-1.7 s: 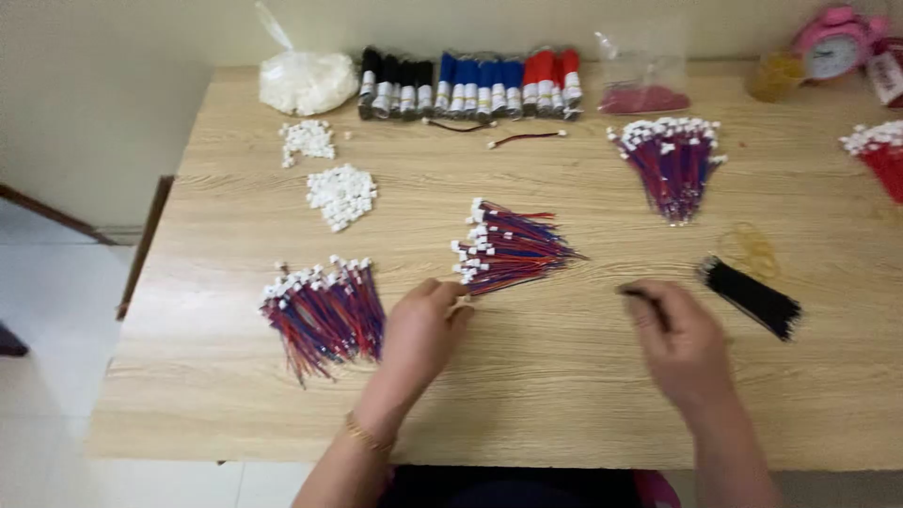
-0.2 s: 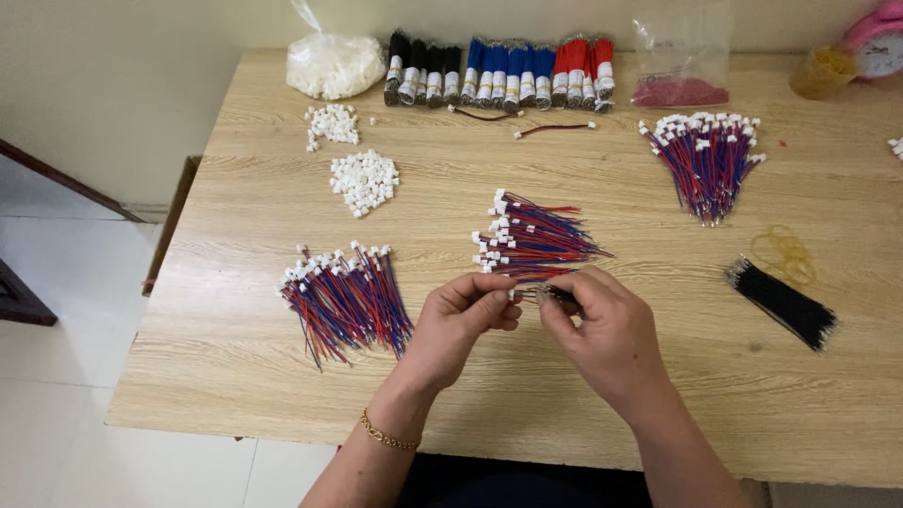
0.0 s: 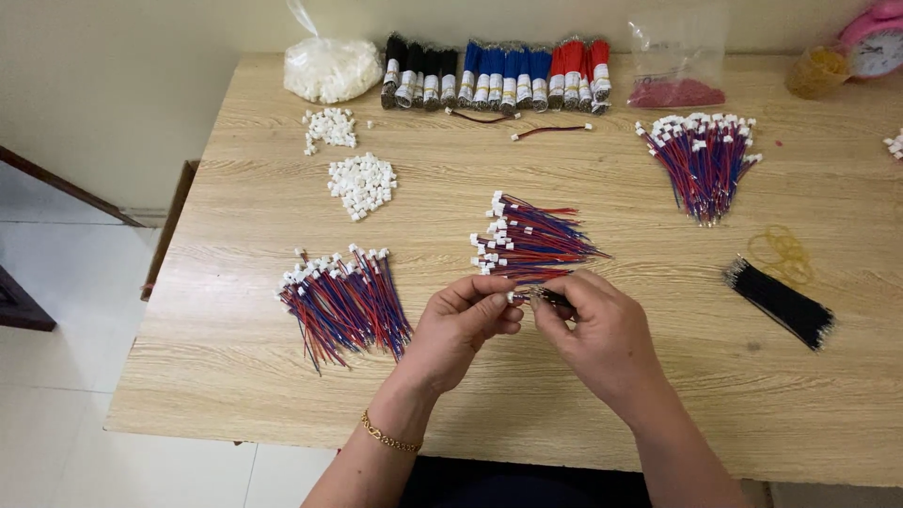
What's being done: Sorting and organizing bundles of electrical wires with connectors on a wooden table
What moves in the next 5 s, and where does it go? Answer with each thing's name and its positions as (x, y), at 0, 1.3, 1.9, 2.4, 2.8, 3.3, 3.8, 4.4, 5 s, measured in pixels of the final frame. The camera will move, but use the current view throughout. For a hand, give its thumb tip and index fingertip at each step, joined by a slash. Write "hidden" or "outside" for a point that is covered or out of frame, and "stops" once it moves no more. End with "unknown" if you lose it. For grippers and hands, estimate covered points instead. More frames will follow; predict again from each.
small bunch of black wires: (556, 299) (594, 291) (563, 303) (559, 311) (566, 305) (558, 304) (562, 303) (558, 303) (553, 310)
red-blue wire with white connector: (528, 291) (543, 354) stops
red-blue wire with white connector: hidden (524, 292) (520, 294) (532, 298) (533, 299) (532, 302) (533, 306) (535, 307) (532, 318)
left hand: (502, 299)/(512, 286) (482, 302)/(473, 291) (497, 315)/(504, 294) (518, 313)/(522, 304) (514, 306)/(521, 296) (512, 303)/(526, 293) (512, 302)/(525, 294) (516, 305)/(527, 296) (521, 316)/(527, 310)
right hand: (533, 300)/(538, 296) (579, 288)/(572, 285) (537, 305)/(534, 295) (532, 317)/(532, 304) (545, 311)/(551, 305) (539, 310)/(544, 302) (540, 308)/(545, 302) (541, 310)/(550, 306) (541, 316)/(549, 311)

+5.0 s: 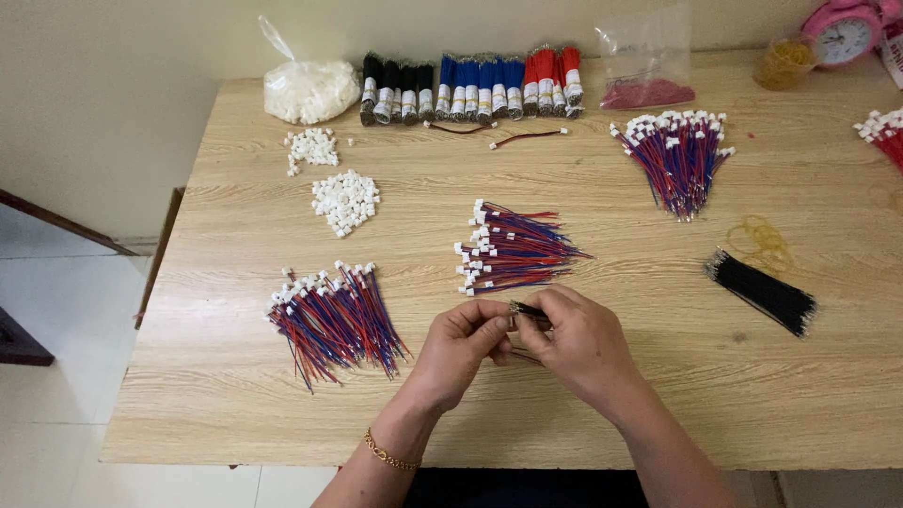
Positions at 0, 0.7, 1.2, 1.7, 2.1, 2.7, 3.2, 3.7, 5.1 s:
small bunch of black wires: (533, 313) (563, 270) (537, 296) (547, 304) (546, 304) (544, 304) (544, 306) (555, 294) (546, 302)
red-blue wire with white connector: (514, 322) (527, 341) (527, 341) (527, 341) (527, 341) (527, 341) (527, 341) (527, 341) hidden
red-blue wire with white connector: hidden (510, 285) (501, 289) (516, 305) (513, 303) (511, 303) (515, 306) (524, 329) (522, 334)
left hand: (505, 321)/(511, 314) (477, 301)/(474, 289) (483, 302)/(485, 290) (507, 308)/(512, 301) (502, 302)/(506, 299) (496, 300)/(506, 291) (500, 305)/(510, 297) (496, 323)/(501, 315) (503, 305)/(506, 296)
right hand: (522, 320)/(531, 314) (559, 281)/(550, 288) (524, 296)/(517, 288) (521, 309)/(518, 300) (520, 303)/(517, 293) (522, 303)/(520, 299) (522, 305)/(530, 305) (546, 298)/(539, 304) (522, 307)/(519, 300)

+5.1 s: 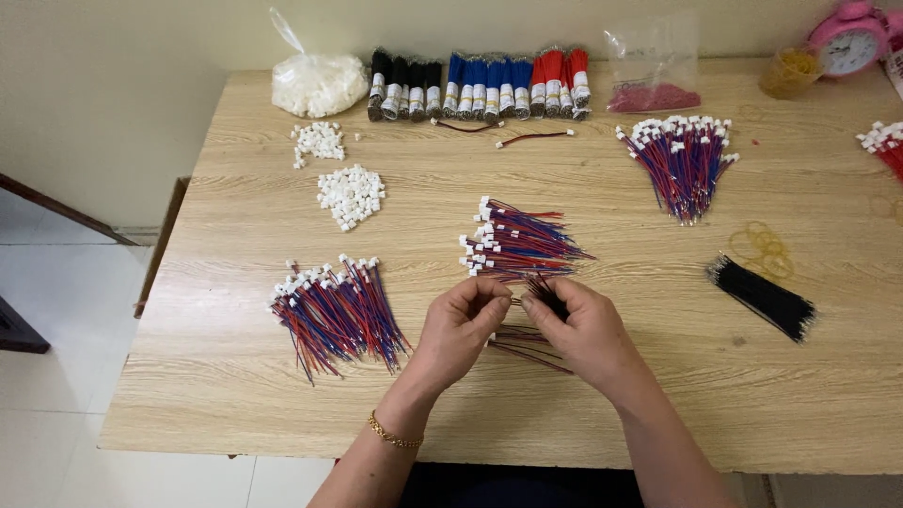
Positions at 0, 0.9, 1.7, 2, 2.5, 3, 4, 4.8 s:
small bunch of black wires: (550, 299) (547, 300) (541, 302) (546, 306) (540, 309) (578, 273) (560, 290) (555, 293)
red-blue wire with white connector: (516, 299) (519, 303) (514, 305) (517, 309) (516, 315) (537, 319) (530, 325) (530, 325)
left hand: (507, 301)/(510, 293) (501, 299)/(511, 291) (498, 301)/(508, 293) (502, 304)/(510, 296) (508, 313)/(515, 305) (502, 322)/(504, 312) (500, 279)/(495, 273) (499, 287)/(502, 276)
right hand: (526, 304)/(523, 297) (527, 303)/(534, 297) (520, 305)/(523, 298) (521, 306)/(523, 304) (520, 308)/(523, 310) (565, 273)/(554, 287) (538, 295)/(535, 290) (535, 291)/(532, 282)

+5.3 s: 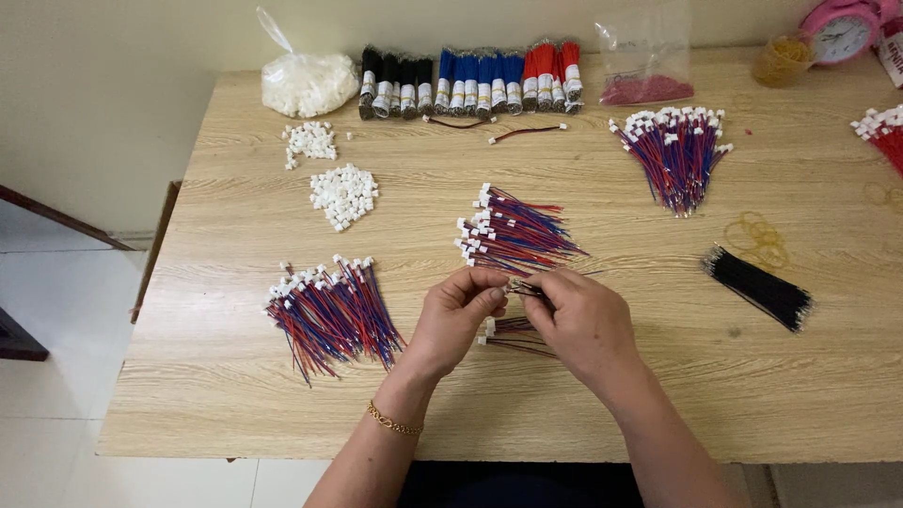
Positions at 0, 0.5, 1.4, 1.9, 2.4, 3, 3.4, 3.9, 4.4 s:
small bunch of black wires: (538, 294) (541, 292) (542, 294) (540, 295) (538, 295) (545, 295) (539, 296) (595, 261) (555, 281)
red-blue wire with white connector: (518, 286) (520, 292) (518, 296) (515, 298) (512, 298) (515, 298) (514, 297) (533, 313) (533, 313)
left hand: (501, 291)/(506, 279) (502, 294)/(508, 282) (504, 295)/(510, 286) (503, 297)/(507, 288) (501, 297)/(507, 287) (502, 297)/(508, 287) (505, 298)/(510, 288) (492, 297)/(490, 289) (478, 269)/(469, 267)
right hand: (528, 298)/(527, 286) (530, 299)/(533, 287) (524, 299)/(529, 291) (516, 297)/(518, 299) (514, 297)/(517, 294) (518, 298)/(523, 295) (518, 302)/(521, 297) (584, 258)/(570, 275) (535, 286)/(533, 279)

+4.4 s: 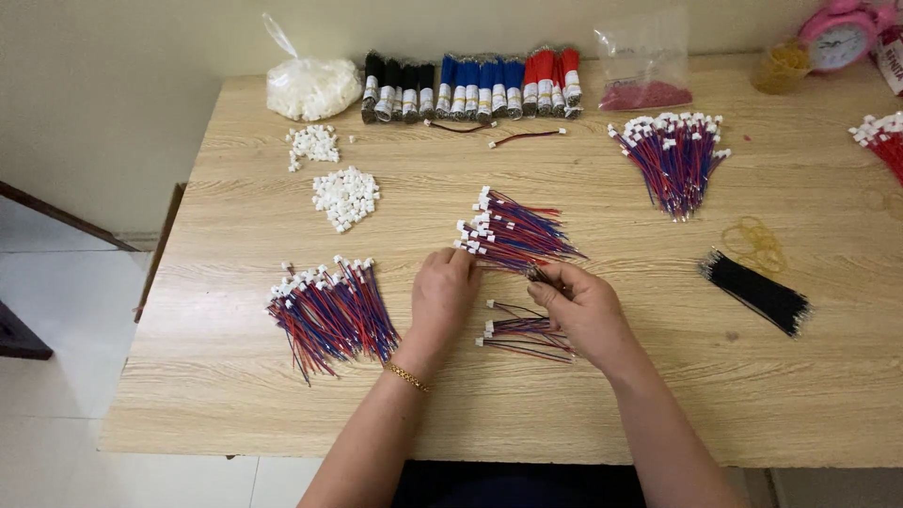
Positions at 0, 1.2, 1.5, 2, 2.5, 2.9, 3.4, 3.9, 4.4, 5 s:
small bunch of black wires: (552, 282) (547, 287) (549, 287) (543, 290) (538, 295) (580, 256) (550, 279) (548, 288) stops
red-blue wire with white connector: (504, 264) (518, 286) (519, 287) (519, 287) (514, 302) (533, 317) hidden hidden hidden hidden
red-blue wire with white connector: hidden hidden hidden hidden hidden (505, 262) (501, 261) (517, 281) stops
left hand: (476, 271)/(468, 268) (503, 287)/(511, 275) (502, 288)/(510, 276) (504, 285)/(512, 274) (505, 304)/(509, 295) (475, 264)/(463, 257) (470, 267)/(466, 264) (511, 284)/(511, 273) (503, 281)/(508, 273) (503, 282)/(508, 271)
right hand: (532, 287)/(530, 280) (526, 285)/(532, 280) (525, 284)/(535, 282) (526, 291)/(532, 285) (519, 299)/(521, 299) (573, 258)/(560, 262) (530, 279)/(525, 266) (524, 287)/(520, 277) (528, 285)/(529, 279) (528, 287)/(532, 284)

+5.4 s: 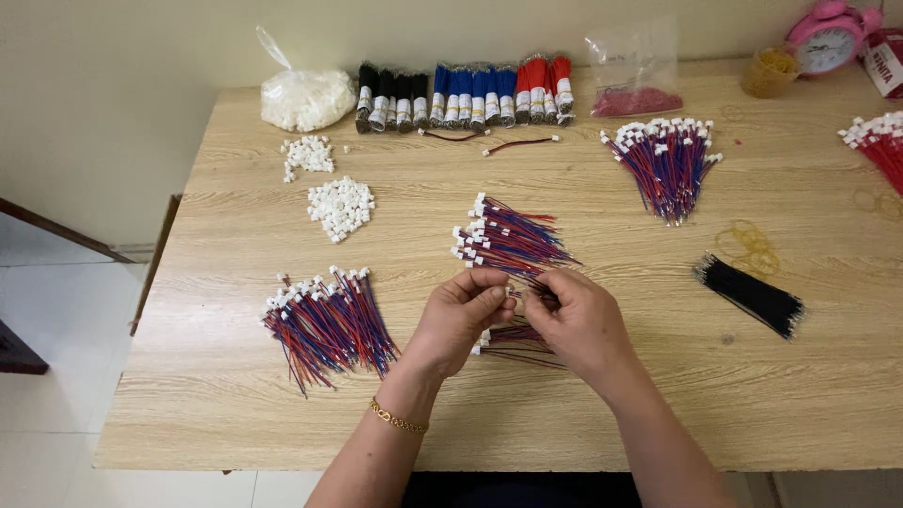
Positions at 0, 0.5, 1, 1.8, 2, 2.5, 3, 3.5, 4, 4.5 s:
small bunch of black wires: (545, 296) (538, 293) (537, 293) (542, 265) (538, 262) (528, 253) (533, 267) (530, 270) (524, 266) (521, 269)
red-blue wire with white connector: (518, 292) (513, 294) (514, 296) (529, 319) hidden hidden hidden hidden hidden hidden
left hand: (502, 290)/(506, 279) (502, 291)/(505, 282) (508, 296)/(512, 287) (471, 270)/(468, 262) (477, 272)/(475, 266) (471, 268)/(474, 261) (502, 266)/(504, 254) (490, 267)/(492, 268) (483, 268)/(486, 254) (484, 274)/(481, 256)
right hand: (521, 295)/(529, 291) (522, 295)/(526, 294) (520, 296)/(525, 291) (537, 268)/(532, 267) (519, 276)/(519, 268) (528, 260)/(522, 257) (520, 274)/(516, 274) (507, 275)/(497, 260) stops

